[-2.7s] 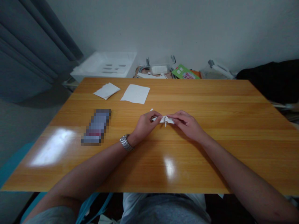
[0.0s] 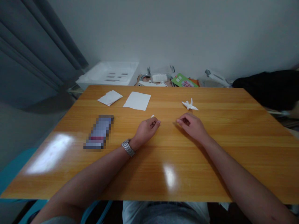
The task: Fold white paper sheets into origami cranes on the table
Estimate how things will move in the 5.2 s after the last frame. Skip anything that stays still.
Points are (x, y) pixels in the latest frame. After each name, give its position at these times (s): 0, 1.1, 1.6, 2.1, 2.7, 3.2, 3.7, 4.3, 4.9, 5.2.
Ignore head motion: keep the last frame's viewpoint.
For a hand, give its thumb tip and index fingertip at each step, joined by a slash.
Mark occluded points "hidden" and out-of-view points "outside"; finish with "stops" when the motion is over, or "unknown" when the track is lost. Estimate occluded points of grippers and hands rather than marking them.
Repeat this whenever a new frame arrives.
white paper sheet: (137, 101) (138, 101) (134, 109) (141, 120) (161, 120) (166, 118) (164, 121) stops
tiny white paper scrap: (153, 116) (153, 116) (153, 116) (155, 117) (175, 122) (179, 120) (185, 116) (186, 118) stops
left hand: (160, 122)/(158, 127) (145, 113)/(145, 108) (141, 120)/(138, 114) (141, 136)/(141, 126) (158, 136)/(160, 126) (162, 133)/(164, 125) (159, 132)/(161, 126) (160, 136)/(159, 122) stops
right hand: (178, 121)/(180, 123) (172, 126)/(176, 128) (172, 126)/(175, 128) (172, 126)/(176, 128) (177, 121)/(177, 123) (181, 120)/(180, 120) (186, 117)/(183, 117) (173, 133)/(169, 123) stops

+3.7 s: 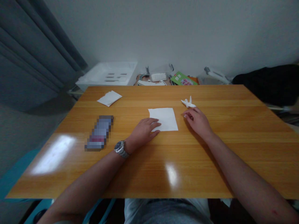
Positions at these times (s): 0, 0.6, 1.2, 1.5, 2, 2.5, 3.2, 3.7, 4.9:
white paper sheet: (164, 119) (163, 120) (163, 121) (163, 122) (163, 121) (162, 119) (163, 123) (163, 124) (164, 126)
left hand: (159, 131)/(161, 125) (159, 135)/(159, 121) (159, 135)/(159, 122) (159, 133)/(159, 122) (159, 129)/(159, 123) (159, 129)/(159, 125) (158, 125)/(158, 117) (158, 125)/(159, 119) (159, 125)/(160, 121)
right hand: (186, 115)/(183, 115) (173, 132)/(168, 122) (173, 133)/(168, 124) (173, 133)/(168, 124) (173, 133)/(168, 123) (174, 127)/(170, 124) (173, 124)/(170, 118) (172, 125)/(168, 120) (170, 126)/(169, 121)

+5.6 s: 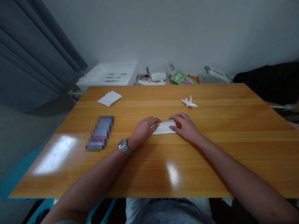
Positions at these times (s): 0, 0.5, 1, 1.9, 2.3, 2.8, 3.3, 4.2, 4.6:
white paper sheet: (164, 128) (166, 124) (164, 138) (168, 141) (169, 142) (168, 142) (169, 141) (168, 144) (167, 142)
left hand: (159, 124)/(161, 124) (159, 124)/(160, 121) (164, 126)/(163, 125) (166, 127)/(164, 127) (166, 127)/(166, 124) (166, 127)/(166, 124) (165, 127)/(164, 127) (166, 126)/(165, 126) (164, 124)/(163, 125)
right hand: (171, 126)/(170, 120) (175, 118)/(175, 118) (169, 126)/(170, 126) (169, 126)/(171, 128) (169, 127)/(171, 128) (169, 127)/(170, 128) (170, 125)/(172, 127) (168, 128)/(170, 129) (169, 125)/(168, 127)

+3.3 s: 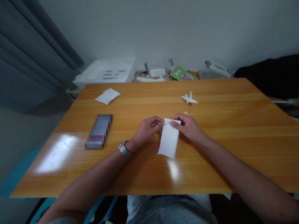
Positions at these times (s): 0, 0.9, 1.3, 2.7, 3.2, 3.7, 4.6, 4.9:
white paper sheet: (169, 138) (168, 141) (167, 139) (167, 137) (167, 135) (167, 132) (164, 129) (163, 126)
left hand: (165, 124)/(164, 125) (166, 123)/(165, 124) (164, 121)/(163, 123) (159, 116)/(161, 121) (163, 121)/(161, 124) (162, 119)/(159, 122) (159, 116)/(156, 120) (157, 115)/(155, 119)
right hand: (170, 122)/(172, 124) (168, 125)/(170, 126) (169, 122)/(168, 124) (171, 120)/(170, 123) (172, 118)/(170, 121) (171, 120)/(171, 126) (169, 123)/(168, 128) (168, 125)/(168, 128)

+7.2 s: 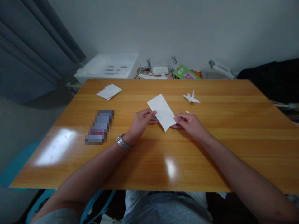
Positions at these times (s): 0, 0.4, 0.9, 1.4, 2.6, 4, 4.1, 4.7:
white paper sheet: (163, 113) (164, 126) (166, 131) (164, 129) (166, 123) (167, 126) (167, 121) (171, 125)
left hand: (157, 111)/(156, 115) (160, 116)/(159, 113) (165, 124)/(164, 125) (163, 121)/(162, 123) (160, 117)/(159, 117) (163, 121)/(161, 122) (162, 119)/(158, 120) (163, 119)/(160, 117)
right hand: (173, 118)/(172, 121) (176, 123)/(175, 126) (169, 126)/(168, 127) (173, 122)/(173, 126) (176, 118)/(176, 120) (175, 118)/(174, 115) (176, 117)/(175, 115) (173, 121)/(173, 122)

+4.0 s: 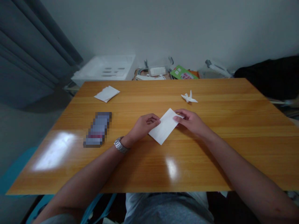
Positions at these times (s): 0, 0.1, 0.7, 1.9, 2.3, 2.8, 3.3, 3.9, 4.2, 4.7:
white paper sheet: (165, 126) (165, 122) (170, 126) (171, 135) (171, 136) (166, 122) (167, 121) (168, 130) (172, 139) (172, 129)
left hand: (162, 122)/(159, 122) (161, 120)/(157, 120) (161, 120)/(159, 118) (162, 123)/(163, 121) (162, 122)/(163, 122) (155, 115)/(156, 113) (155, 115)/(155, 113) (159, 119)/(160, 118) (163, 125)/(165, 125) (159, 116)/(160, 117)
right hand: (174, 118)/(173, 115) (174, 117)/(173, 116) (171, 122)/(172, 123) (170, 127)/(168, 130) (169, 127)/(169, 131) (174, 117)/(174, 118) (175, 117)/(175, 113) (173, 121)/(171, 120) (168, 129)/(167, 130) (171, 119)/(171, 123)

